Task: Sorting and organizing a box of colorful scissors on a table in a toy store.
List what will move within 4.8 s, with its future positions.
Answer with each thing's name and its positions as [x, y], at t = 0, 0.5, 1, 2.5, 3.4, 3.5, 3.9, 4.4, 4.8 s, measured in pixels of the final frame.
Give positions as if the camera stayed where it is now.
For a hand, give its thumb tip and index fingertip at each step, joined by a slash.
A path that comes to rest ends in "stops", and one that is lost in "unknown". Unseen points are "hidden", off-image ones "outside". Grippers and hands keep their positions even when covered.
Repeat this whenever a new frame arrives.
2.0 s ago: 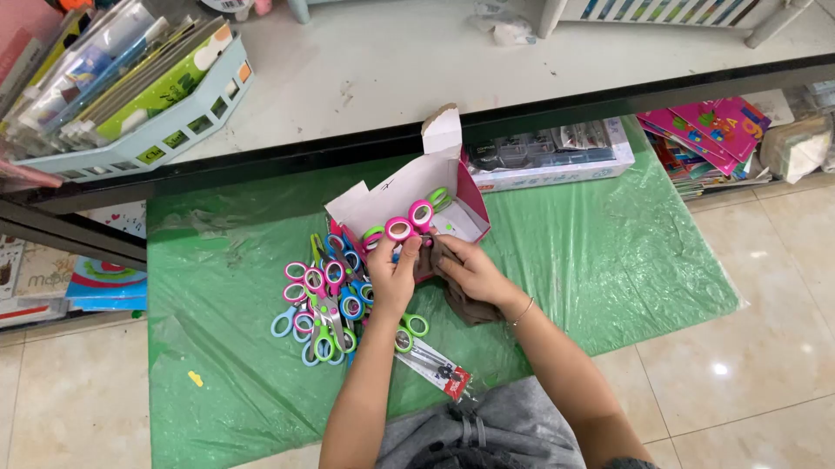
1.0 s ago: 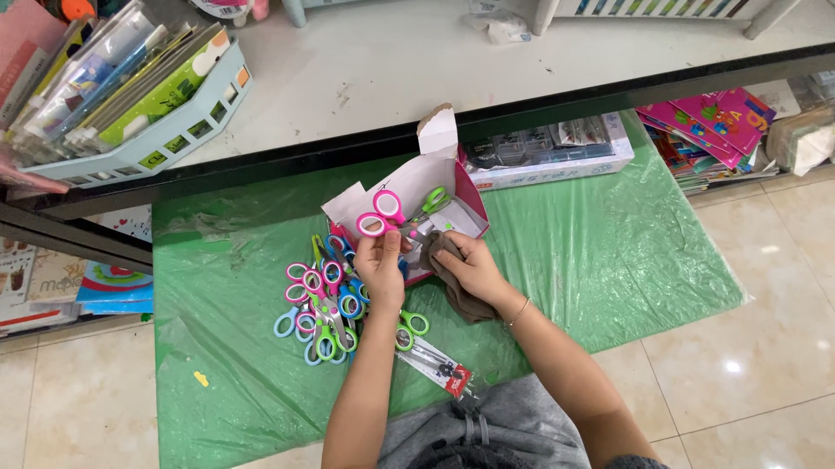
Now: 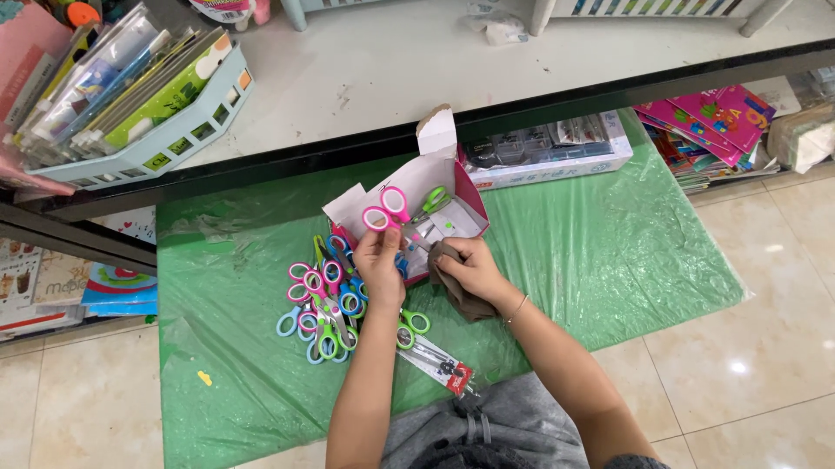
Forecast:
pink-handled scissors: [399, 224] [415, 231] [439, 241] [446, 253] [449, 250] [448, 250] [433, 239] [454, 243] [452, 244]
brown cloth: [458, 284] [463, 267] [465, 288] [466, 294] [471, 294] stops
left hand: [397, 230]/[397, 222] [404, 230]/[410, 226] [441, 241]/[435, 243] [451, 259]/[444, 257] [453, 260]/[441, 259] [455, 260]/[441, 262] [436, 246]/[423, 255] [454, 256]/[444, 255] [451, 253]/[439, 247]
right hand: [438, 259]/[444, 267] [470, 226]/[459, 224] [463, 237]/[467, 238] [466, 248]/[452, 242] [463, 255]/[471, 245] [463, 255]/[468, 245] [477, 239]/[467, 226] [467, 243]/[455, 234] [468, 240]/[460, 234]

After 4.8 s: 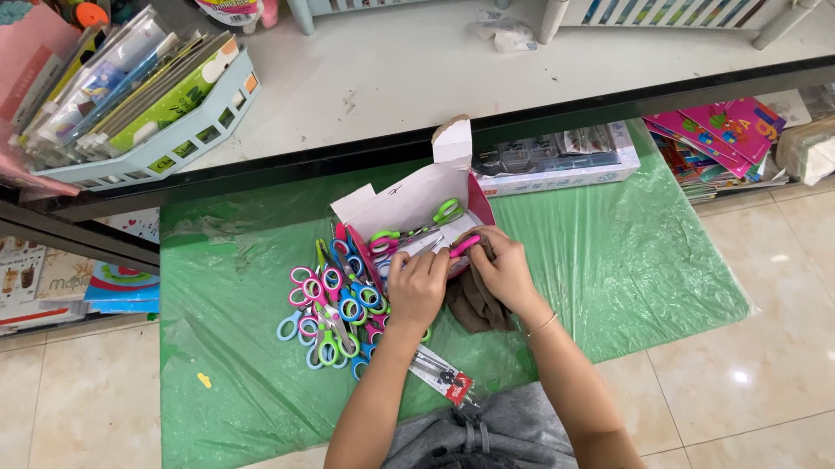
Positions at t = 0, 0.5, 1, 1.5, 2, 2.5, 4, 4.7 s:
pink-handled scissors: [458, 250] [455, 260] [457, 260] [459, 260] [460, 248] [462, 243] [440, 256] [438, 258]
left hand: [457, 259]/[445, 253] [454, 271]/[438, 281] [459, 274]/[443, 286] [460, 265]/[443, 274] [458, 264]/[447, 265] [463, 269]/[459, 237] [438, 256]/[425, 258] [435, 257]/[420, 258]
right hand: [474, 246]/[466, 239] [474, 254]/[471, 238] [470, 263]/[458, 242] [484, 249]/[474, 229] [485, 243]/[477, 243] [469, 248]/[460, 234] [452, 269]/[448, 250] [449, 274]/[438, 258]

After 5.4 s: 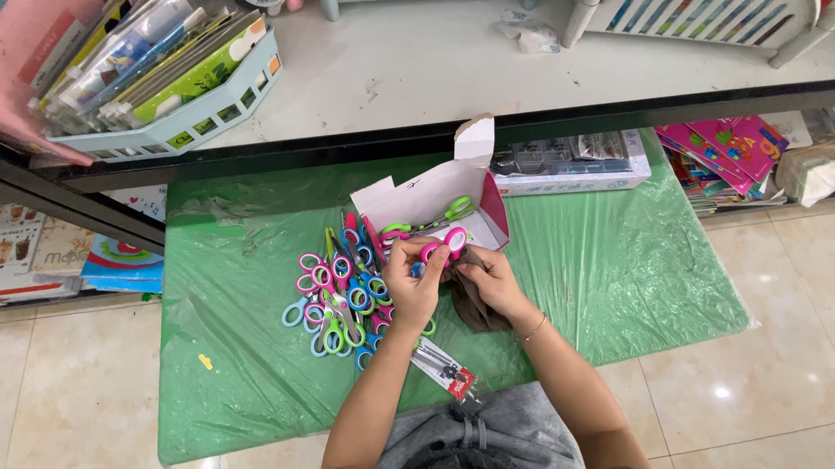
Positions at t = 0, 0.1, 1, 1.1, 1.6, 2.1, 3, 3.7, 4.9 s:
pink-handled scissors: [446, 253] [445, 252] [432, 249] [424, 244] [397, 243] [354, 269] stops
pink-handled scissors: [399, 236] [399, 236] [399, 236] [399, 236] [399, 236] [399, 236] hidden [517, 220] [519, 230]
brown cloth: [472, 300] [472, 300] [474, 298] [473, 298] [487, 289] [478, 297] [481, 292] [524, 255] [521, 261]
left hand: [445, 249]/[429, 250] [443, 249]/[428, 250] [420, 241]/[409, 244] [411, 237]/[401, 242] [376, 234]/[368, 230] [359, 289]/[351, 281] [401, 240]/[397, 232] [504, 215]/[495, 209] [511, 225]/[506, 219]
right hand: [461, 264]/[451, 264] [458, 266]/[449, 268] [455, 268]/[448, 263] [454, 268]/[448, 271] [433, 287]/[434, 274] [399, 313]/[386, 295] [479, 247]/[479, 241] [590, 200]/[566, 191] [578, 196]/[558, 195]

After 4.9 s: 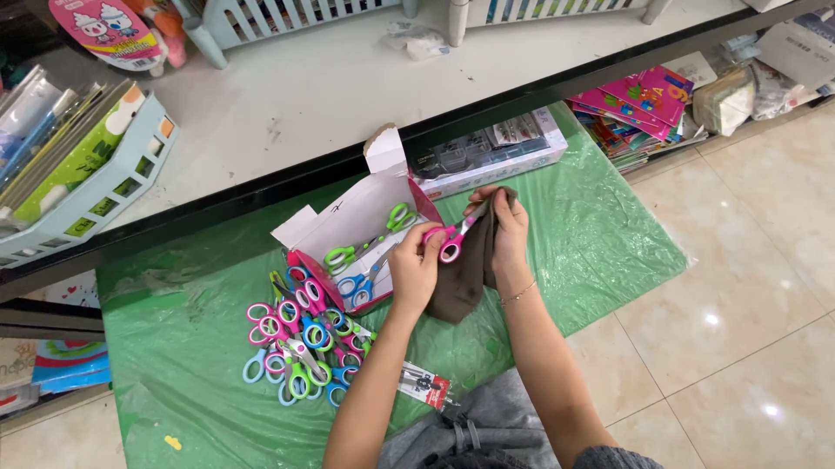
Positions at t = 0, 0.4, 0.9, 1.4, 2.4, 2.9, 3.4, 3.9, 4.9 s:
pink-handled scissors: [453, 237] [452, 238] [294, 295] [310, 306] [336, 296] [337, 308] [341, 309] [347, 317] [328, 318]
brown cloth: [466, 264] [464, 267] [388, 303] [375, 334] [387, 323] [383, 327] [382, 337] stops
left hand: [445, 233]/[440, 228] [439, 232]/[434, 228] [253, 300]/[267, 291] [294, 303]/[299, 299] [308, 282]/[312, 287] [310, 290]/[316, 292] [323, 299]/[324, 293] [327, 298]/[328, 298] [297, 307]/[303, 299]
right hand: [502, 192]/[485, 194] [490, 205]/[478, 206] [347, 282]/[334, 275] [307, 282]/[315, 282] [384, 270]/[346, 269] [359, 303]/[374, 266] [353, 319]/[340, 295] [354, 315]/[347, 300] [354, 312]/[341, 296]

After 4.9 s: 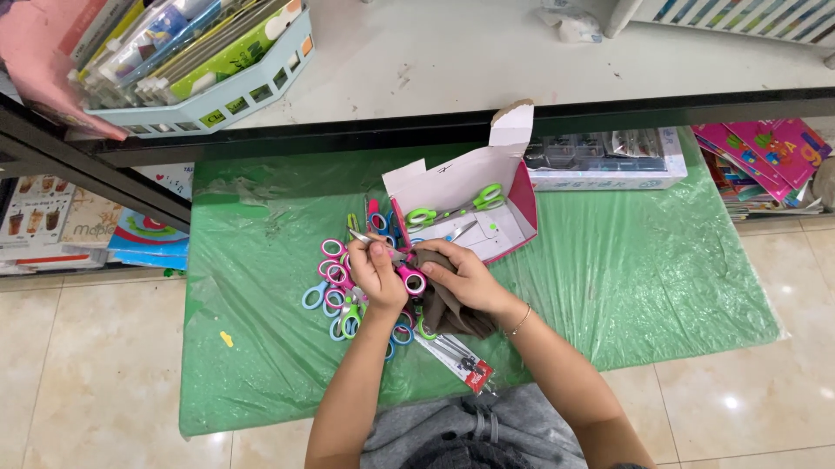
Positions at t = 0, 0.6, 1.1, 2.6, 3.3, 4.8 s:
pink-handled scissors: [401, 266] [403, 263] [406, 254] [417, 242] [436, 244] [423, 241]
left hand: [376, 247]/[380, 241] [381, 247]/[387, 242] [373, 240]/[382, 241] [387, 241]/[387, 246] [417, 252]/[415, 256] [388, 245]/[393, 246]
right hand: [425, 268]/[416, 249] [419, 273]/[444, 271] [440, 262]/[444, 248] [466, 238]/[442, 239] [458, 242]/[451, 248] [443, 250]/[451, 245]

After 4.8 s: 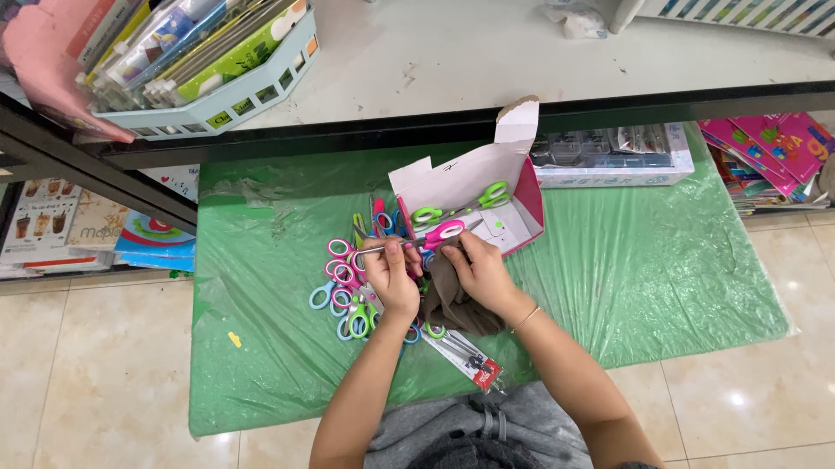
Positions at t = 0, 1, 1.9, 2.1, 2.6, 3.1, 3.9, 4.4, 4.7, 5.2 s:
pink-handled scissors: [425, 241] [433, 246] [426, 244] [424, 243] [420, 251] [429, 258] [387, 276] stops
brown cloth: [451, 294] [455, 294] [453, 305] [454, 301] [454, 298] [451, 299] [451, 319] [453, 296] [521, 267] [531, 264]
left hand: [390, 245]/[396, 247] [404, 264]/[405, 259] [384, 244]/[395, 247] [384, 246]/[394, 247] [390, 246]/[395, 251] [420, 256]/[412, 261] [381, 224]/[364, 215] [409, 233]/[407, 226] [450, 238]/[449, 231] [451, 242]/[450, 236]
right hand: [446, 249]/[453, 244] [452, 249]/[456, 229] [455, 257]/[447, 237] [465, 253]/[455, 226] [452, 251]/[451, 230] [456, 257]/[455, 232] [434, 283]/[409, 261] [456, 254]/[447, 239] [575, 224]/[578, 207] [581, 201]/[566, 189]

